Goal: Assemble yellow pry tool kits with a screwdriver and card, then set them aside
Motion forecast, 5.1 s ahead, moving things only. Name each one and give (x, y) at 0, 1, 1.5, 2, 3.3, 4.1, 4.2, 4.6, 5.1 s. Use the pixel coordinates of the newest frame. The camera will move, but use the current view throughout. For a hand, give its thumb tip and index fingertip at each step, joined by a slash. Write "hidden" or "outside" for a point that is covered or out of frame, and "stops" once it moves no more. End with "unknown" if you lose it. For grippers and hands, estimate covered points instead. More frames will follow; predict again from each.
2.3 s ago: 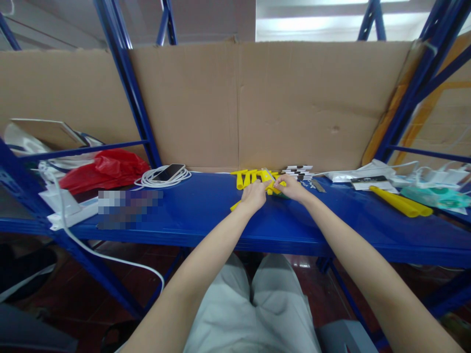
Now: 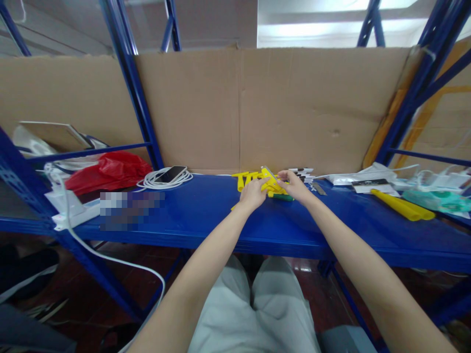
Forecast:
yellow T-shaped pry tool: (266, 186) (269, 185) (268, 185) (257, 195) stops
left hand: (264, 188)/(268, 177) (264, 191)/(274, 175) (263, 189)/(272, 176) (265, 184)/(259, 169) (272, 189)/(267, 173) stops
right hand: (276, 180)/(277, 175) (275, 176)/(279, 175) (276, 178)/(278, 175) (317, 191)/(312, 187) (313, 192)/(309, 188) (307, 189)/(305, 191) stops

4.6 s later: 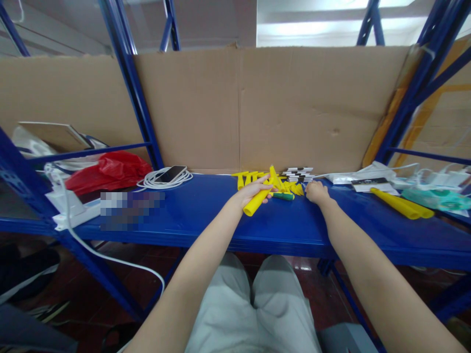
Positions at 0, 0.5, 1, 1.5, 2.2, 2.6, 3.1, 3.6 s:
right hand: (307, 190)/(304, 189) (306, 190)/(303, 191) (307, 190)/(303, 189) (292, 175)/(289, 177) (279, 177)/(281, 179) (278, 177)/(280, 179) (276, 174)/(278, 172) (277, 174)/(276, 176)

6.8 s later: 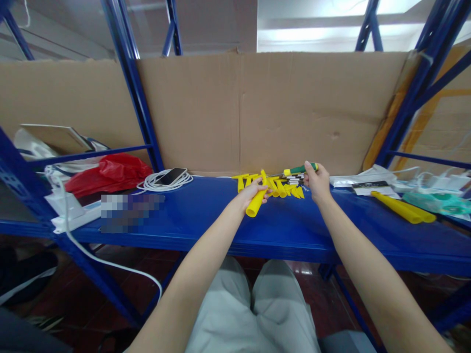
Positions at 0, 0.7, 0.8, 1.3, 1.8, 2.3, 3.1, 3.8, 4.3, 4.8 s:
right hand: (303, 159)/(308, 169) (306, 155)/(304, 169) (305, 156)/(303, 169) (304, 158)/(300, 170) (301, 159)/(301, 172) (302, 159)/(297, 166) (302, 159)/(299, 169) (301, 159)/(302, 173) (302, 158)/(303, 173) (303, 158)/(299, 170)

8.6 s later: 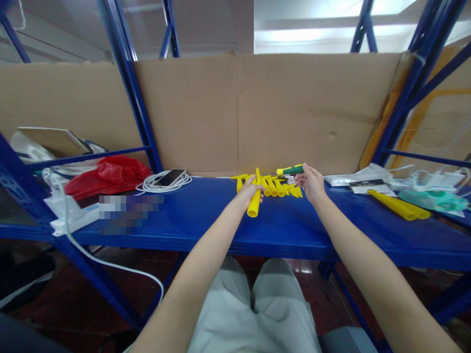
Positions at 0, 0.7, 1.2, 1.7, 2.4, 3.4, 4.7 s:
green and yellow screwdriver: (288, 171) (302, 166) (287, 187) (284, 195) stops
black and white packaging card: hidden hidden hidden hidden (296, 173) (297, 172) (292, 163)
left hand: (262, 186)/(255, 174) (253, 183)/(245, 171) (261, 192)/(254, 177) (259, 193)/(256, 182) (259, 188)/(260, 182) (260, 190)/(262, 183) (258, 191)/(257, 188)
right hand: (301, 160)/(300, 169) (319, 158)/(316, 166) (293, 177)/(293, 181) (291, 188)/(289, 193) (304, 179)/(306, 176) (301, 178)/(308, 173) (296, 172)/(299, 164)

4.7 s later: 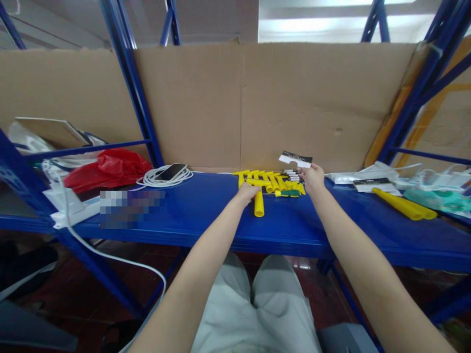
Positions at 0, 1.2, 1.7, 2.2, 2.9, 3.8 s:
yellow T-shaped pry tool: (258, 197) hidden (273, 186) (276, 195) (281, 191) (277, 193)
black and white packaging card: (295, 160) (265, 170) (268, 168) (267, 170) (270, 167) (262, 175)
right hand: (300, 168)/(303, 161) (274, 171)/(279, 172) (277, 170)/(281, 172) (276, 171)/(281, 173) (278, 167)/(282, 170) (269, 177)/(272, 173)

